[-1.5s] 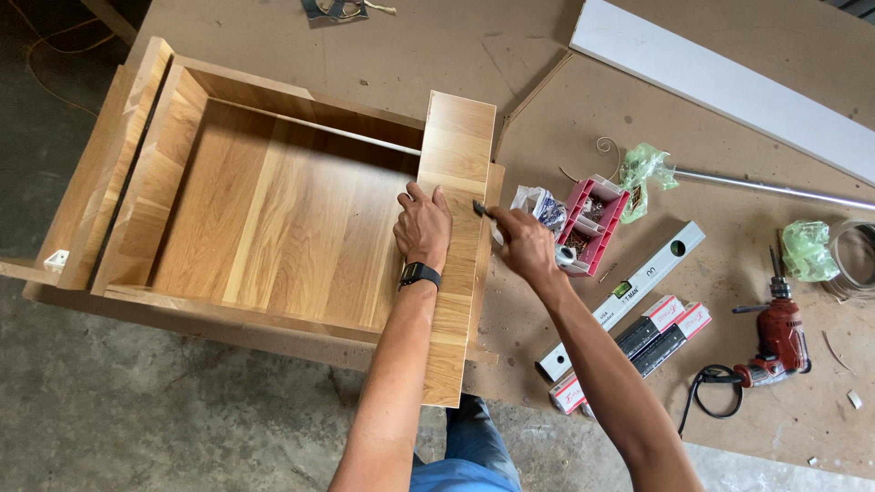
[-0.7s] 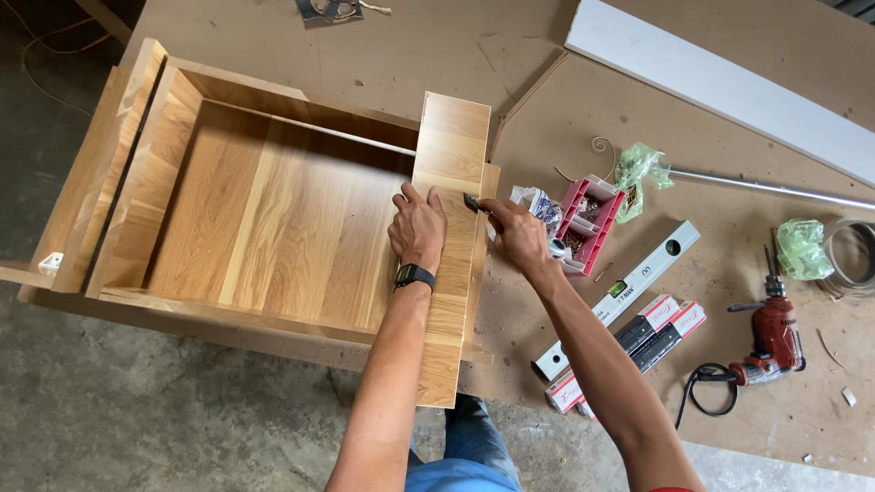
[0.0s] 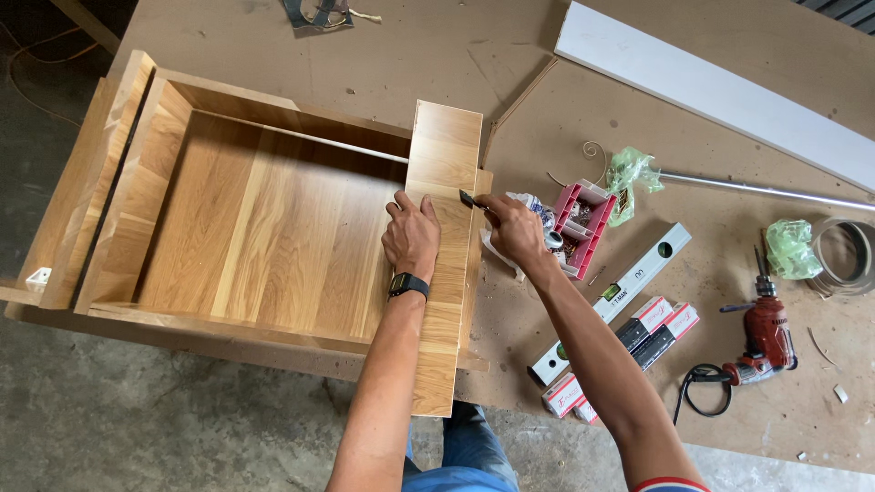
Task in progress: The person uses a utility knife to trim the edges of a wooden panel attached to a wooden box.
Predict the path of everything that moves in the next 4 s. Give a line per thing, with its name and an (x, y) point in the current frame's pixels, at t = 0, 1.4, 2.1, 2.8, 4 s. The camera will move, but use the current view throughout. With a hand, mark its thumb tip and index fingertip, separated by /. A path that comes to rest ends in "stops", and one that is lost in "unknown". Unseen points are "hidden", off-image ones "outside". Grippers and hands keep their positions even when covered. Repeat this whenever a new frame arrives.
utility knife: (510, 220) (512, 202) (514, 187) (514, 176) (514, 162)
right hand: (487, 214)/(477, 203) (487, 198)/(479, 187) (490, 181)/(479, 169) (490, 171)/(480, 159) (491, 156)/(482, 144)

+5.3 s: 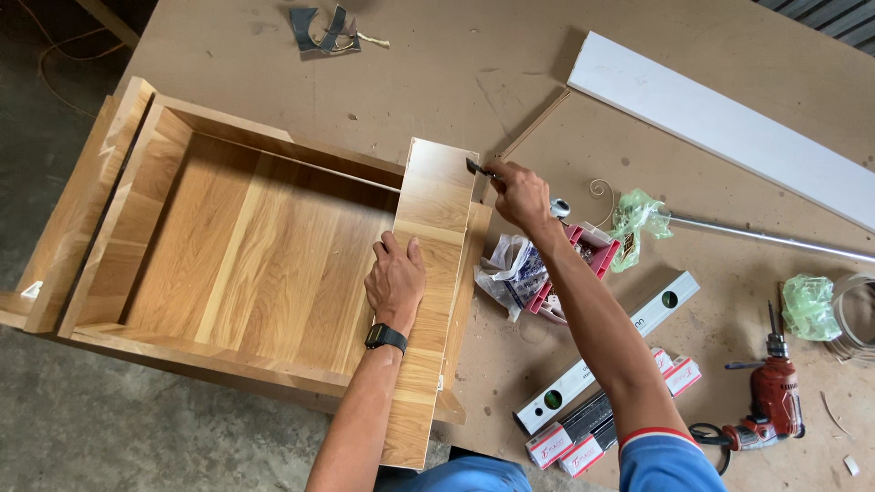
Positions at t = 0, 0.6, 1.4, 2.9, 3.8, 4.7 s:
utility knife: (517, 187) (510, 186) (510, 180) (509, 186) (508, 189) (572, 361)
left hand: (414, 244)/(393, 242) (413, 242)/(393, 242) (413, 242)/(393, 241) (413, 241)/(392, 239) (413, 242)/(393, 241) (482, 373)/(495, 326)
right hand: (493, 181)/(482, 169) (485, 179)/(476, 169) (486, 172)/(476, 161) (483, 176)/(477, 166) (484, 179)/(477, 166) (590, 334)/(561, 322)

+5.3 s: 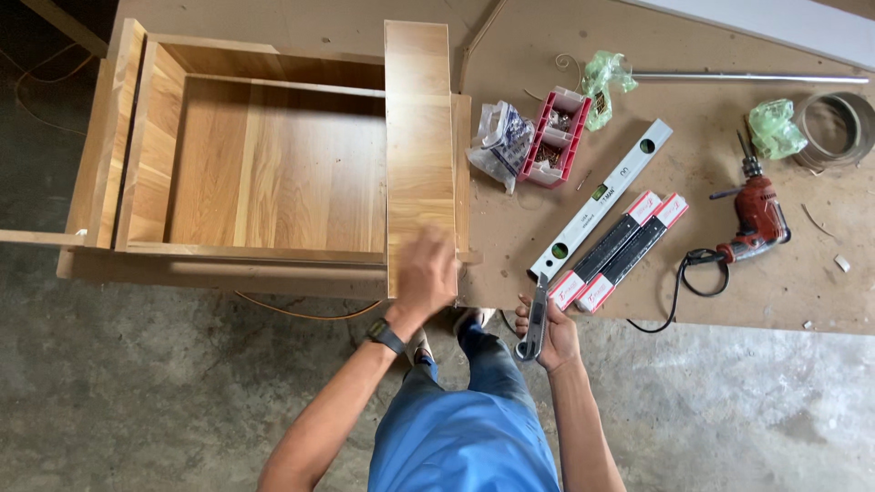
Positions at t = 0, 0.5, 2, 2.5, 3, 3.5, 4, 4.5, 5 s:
utility knife: (536, 320) (526, 290) (497, 306) (498, 306) (496, 308) (497, 305) (498, 304) (500, 301) (499, 290)
left hand: (457, 259)/(453, 235) (434, 255)/(429, 233) (424, 195)/(395, 206) stops
right hand: (550, 298)/(522, 294) (545, 279)/(509, 280) (473, 295)/(470, 281) (474, 298)/(470, 286) (471, 297)/(469, 284) (473, 294)/(469, 284) (473, 296)/(469, 286) (474, 291)/(471, 282) (473, 282)/(470, 271)

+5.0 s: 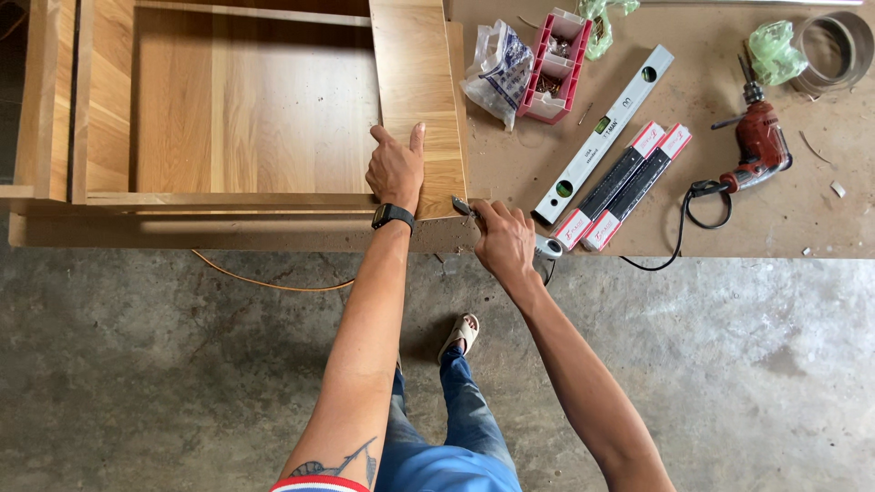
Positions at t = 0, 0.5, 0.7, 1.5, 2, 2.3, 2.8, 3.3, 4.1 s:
utility knife: (506, 227) (504, 215) (502, 188) (492, 134) (486, 93) (485, 79) (476, 24) outside (555, 120)
narrow wooden panel: (416, 77) (415, 72) (414, 75) (413, 61) (413, 59) (413, 59) (410, 59) (414, 66) (406, 68)
left hand: (421, 125)/(389, 139) (416, 124)/(388, 140) (413, 126)/(389, 141) (407, 121)/(383, 139) (409, 122)/(386, 139) (407, 125)/(385, 139) (404, 123)/(383, 140) (405, 130)/(381, 148) (453, 27)/outside
right hand: (477, 220)/(473, 209) (475, 208)/(471, 200) (476, 181)/(467, 175) (466, 132)/(459, 127) (457, 93)/(452, 86) (456, 76)/(449, 70) (447, 18)/(441, 12) outside (558, 90)/(539, 92)

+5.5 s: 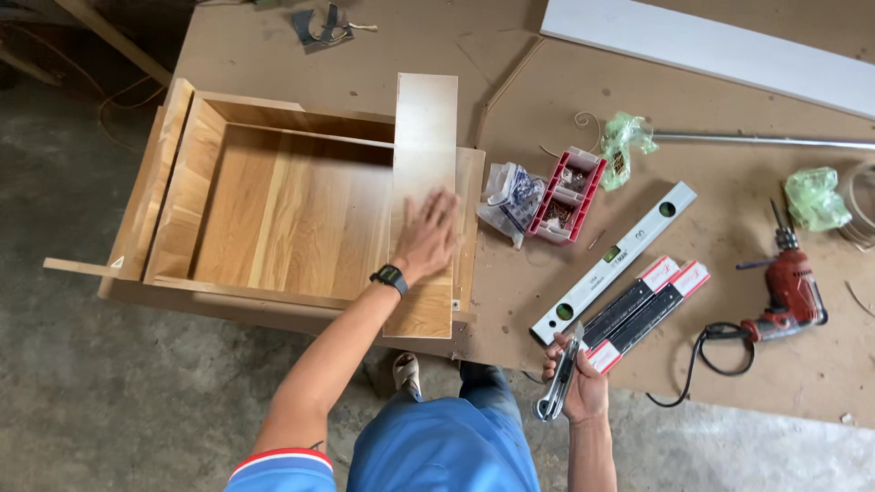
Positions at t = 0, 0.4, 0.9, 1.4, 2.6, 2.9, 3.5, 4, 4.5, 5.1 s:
utility knife: (562, 373) (526, 430) (501, 333) (497, 254) (532, 386) (541, 367) (580, 366) (585, 374) (566, 380) (504, 351)
narrow wooden panel: (424, 202) (422, 204) (417, 206) (424, 197) (337, 274) (241, 257) (222, 321) (176, 299) (174, 342) (273, 337)
left hand: (467, 233)/(459, 195) (448, 223)/(449, 190) (436, 291)/(430, 247) (427, 240)/(392, 223) (384, 295)/(381, 300) (251, 280)/(258, 265) (227, 281)/(250, 289) (219, 291)/(260, 284) (177, 284)/(246, 302) (286, 291)/(307, 307)
right hand: (579, 349)/(556, 336) (546, 410)/(527, 392) (497, 308)/(501, 289) (470, 245)/(460, 233) (541, 350)/(525, 338) (549, 337)/(532, 325) (583, 338)/(571, 329) (583, 350)/(575, 339) (571, 353)/(558, 345) (525, 310)/(498, 307)

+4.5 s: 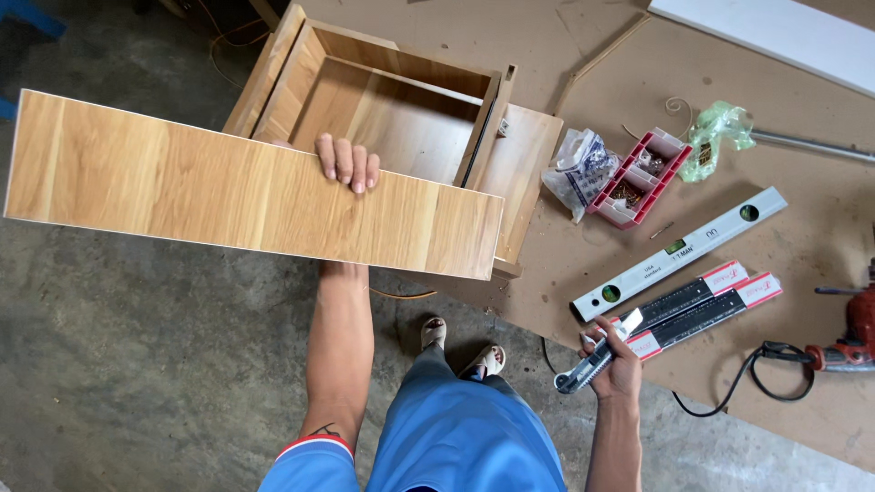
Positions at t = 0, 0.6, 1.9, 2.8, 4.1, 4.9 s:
utility knife: (597, 354) (542, 308) (587, 172) (589, 386) (530, 444) (527, 420)
narrow wooden panel: (267, 195) (346, 214) (475, 246) (472, 144) (449, 132) (478, 168)
left hand: (278, 148)/(330, 177) (365, 174)/(380, 196) (414, 336)/(423, 294) (451, 215)/(446, 194) (416, 197)/(414, 171) (510, 268)/(495, 222)
right hand: (609, 328)/(597, 319) (572, 273)/(546, 265) (594, 127)/(573, 139) (607, 359)/(605, 341) (554, 420)/(551, 405) (549, 398)/(544, 383)

